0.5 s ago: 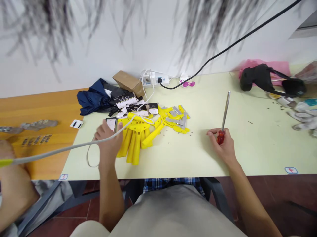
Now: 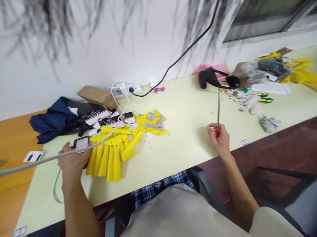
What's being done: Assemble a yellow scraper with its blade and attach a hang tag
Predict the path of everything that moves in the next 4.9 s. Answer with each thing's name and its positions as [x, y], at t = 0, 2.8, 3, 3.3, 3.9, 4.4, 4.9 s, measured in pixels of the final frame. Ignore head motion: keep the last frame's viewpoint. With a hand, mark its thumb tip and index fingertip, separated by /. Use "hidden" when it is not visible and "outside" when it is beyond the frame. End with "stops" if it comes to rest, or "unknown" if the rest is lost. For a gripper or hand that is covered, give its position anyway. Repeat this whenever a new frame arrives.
red-handled screwdriver: [218, 120] [191, 125] stops
smartphone with cable: [81, 145] [80, 153] stops
white tissue: [256, 109] [257, 107] [235, 113] [153, 157] [136, 163] [134, 164] [127, 178]
right hand: [209, 127]/[211, 127] [256, 103]/[261, 102] [238, 115]/[239, 114] [171, 157]/[169, 152] [156, 161]/[157, 153] [164, 160]/[164, 160] [147, 182]/[146, 175]

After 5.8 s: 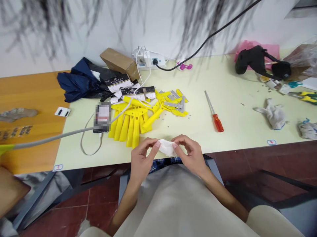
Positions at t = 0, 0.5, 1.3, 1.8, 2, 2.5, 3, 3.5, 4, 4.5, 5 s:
white tissue: [167, 147] [169, 149] [161, 152] [165, 149] [167, 142] [183, 139] [281, 112] [295, 109] stops
yellow scraper handle: [114, 123] [114, 123] [114, 123] [114, 123] [114, 123] [114, 123] [114, 123] [114, 123] [114, 123] [120, 114] [106, 117]
left hand: [159, 143]/[161, 143] [163, 143]/[161, 145] [148, 149]/[152, 148] [150, 143]/[146, 147] [155, 138]/[152, 142] [180, 148]/[187, 146] [154, 176]/[160, 172] [148, 171]/[147, 161] [123, 144]/[121, 144] [124, 117]/[121, 113] [109, 128]/[106, 120]
right hand: [174, 145]/[173, 145] [173, 146]/[173, 145] [180, 180]/[167, 129] [180, 153]/[172, 147] [179, 148]/[174, 147] [187, 139]/[178, 140] [271, 112]/[291, 108] [249, 133]/[252, 133] [187, 161]/[188, 159] [196, 164]/[206, 174] [228, 131]/[228, 125]

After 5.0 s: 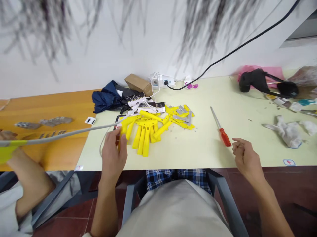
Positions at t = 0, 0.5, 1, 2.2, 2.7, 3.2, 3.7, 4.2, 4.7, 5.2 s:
yellow scraper handle: [125, 126] [171, 151] [174, 132] [171, 140] [166, 134] [166, 132] [163, 128] [168, 132] [172, 138] [173, 139]
metal scraper blade: hidden hidden [180, 111] [175, 121] [169, 115] [167, 114] [161, 109] [169, 114] [177, 120] [177, 121]
metal scraper blade: hidden hidden hidden [182, 122] [185, 112] [181, 110] [181, 109] hidden hidden hidden
yellow blade clamp plate: hidden hidden hidden hidden hidden hidden [178, 118] [184, 107] [188, 110] [178, 117]
left hand: [127, 135]/[124, 128] [176, 134]/[178, 141] [177, 117]/[178, 121] [177, 119]/[177, 120] [167, 112]/[167, 116] [166, 111]/[165, 115] [160, 108]/[162, 111] [168, 112]/[169, 114] [176, 118]/[177, 120] [178, 119]/[180, 119]
right hand: [235, 146]/[235, 140] [212, 130]/[218, 127] [178, 116]/[179, 113] [177, 119]/[180, 121] [186, 112]/[184, 109] [178, 122]/[176, 119] [178, 121]/[177, 119] [184, 109]/[185, 107] [185, 113]/[190, 108] [181, 116]/[185, 118]

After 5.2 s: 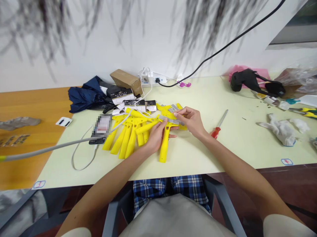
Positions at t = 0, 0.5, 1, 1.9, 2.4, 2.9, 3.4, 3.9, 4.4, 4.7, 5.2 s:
metal scraper blade: [169, 120] hidden hidden hidden hidden hidden [170, 117] [173, 117] [176, 120] [178, 122] [179, 118]
yellow blade clamp plate: [170, 115] [169, 120] [168, 120] [170, 122] stops
left hand: [170, 118]/[172, 119] [172, 120]/[173, 120] [172, 120]/[174, 120] [176, 124]/[177, 122] [176, 125]/[176, 125] [176, 126]/[175, 124] [176, 125]/[175, 125] [177, 127]/[174, 127] [176, 126]/[175, 127] [175, 126]/[175, 125] [173, 125]/[173, 124]
right hand: [174, 114]/[178, 117] [172, 116]/[177, 119] [171, 118]/[175, 121] [171, 122]/[172, 121] [171, 120]/[171, 120] [171, 122]/[169, 122] [172, 120]/[172, 120] [172, 118]/[175, 120] [173, 119]/[177, 122] [174, 120]/[179, 124] [177, 115]/[183, 121]

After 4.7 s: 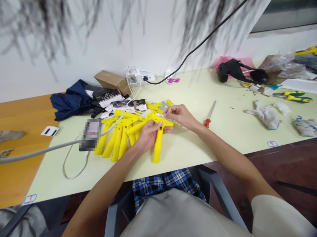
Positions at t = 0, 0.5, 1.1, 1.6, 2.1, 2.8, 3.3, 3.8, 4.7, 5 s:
yellow scraper handle: [158, 142] [158, 140] [155, 139] [155, 140] [155, 138] [154, 137] [154, 139] [154, 139] [148, 142] [150, 135]
metal scraper blade: [167, 118] [168, 114] [174, 121] [162, 116] [157, 114] [159, 112] [158, 113] [158, 115] hidden hidden
yellow blade clamp plate: [162, 120] [161, 119] [162, 119] [159, 120] [157, 118] [157, 117] [157, 118] [155, 119] [152, 118] [150, 113]
left hand: [164, 122]/[165, 120] [162, 121]/[163, 121] [158, 119]/[160, 120] [161, 120]/[161, 120] [159, 118]/[159, 118] [159, 117]/[158, 117] [161, 119]/[160, 118] [162, 120]/[160, 118] [154, 121]/[155, 120] [152, 116]/[151, 114]
right hand: [162, 116]/[169, 119] [165, 111]/[172, 116] [173, 119]/[181, 123] [164, 117]/[171, 120] [157, 112]/[165, 116] [159, 110]/[167, 115] [157, 113]/[165, 119] [158, 116]/[156, 119] [158, 116]/[147, 120] [163, 108]/[154, 108]

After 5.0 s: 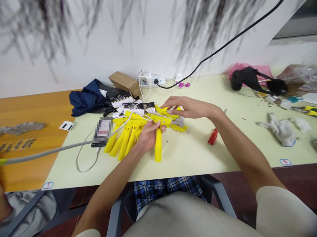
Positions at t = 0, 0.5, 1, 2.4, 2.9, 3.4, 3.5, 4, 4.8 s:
yellow scraper handle: [158, 141] [159, 138] [163, 140] [163, 142] [167, 143] [167, 142] [167, 142] [166, 141] [166, 140]
yellow blade clamp plate: [160, 119] [160, 118] [164, 122] [165, 122] [167, 122] [166, 122] [165, 122] [163, 120] [159, 121]
small screw: hidden [188, 131] [188, 118] [161, 114] [163, 119] [160, 119] [161, 118] [160, 116] [155, 118]
left hand: [162, 122]/[161, 120] [162, 120]/[159, 118] [168, 123]/[165, 119] [169, 124]/[166, 122] [171, 125]/[165, 120] [169, 124]/[166, 120] [169, 123]/[166, 119] [167, 122]/[164, 116] [166, 121]/[160, 119]
right hand: [173, 116]/[164, 114] [189, 132]/[189, 132] [187, 121]/[187, 121] [162, 118]/[162, 116] [164, 120]/[166, 120] [163, 119]/[165, 122] [164, 119]/[165, 121] [161, 117]/[165, 119] [156, 118]/[160, 119]

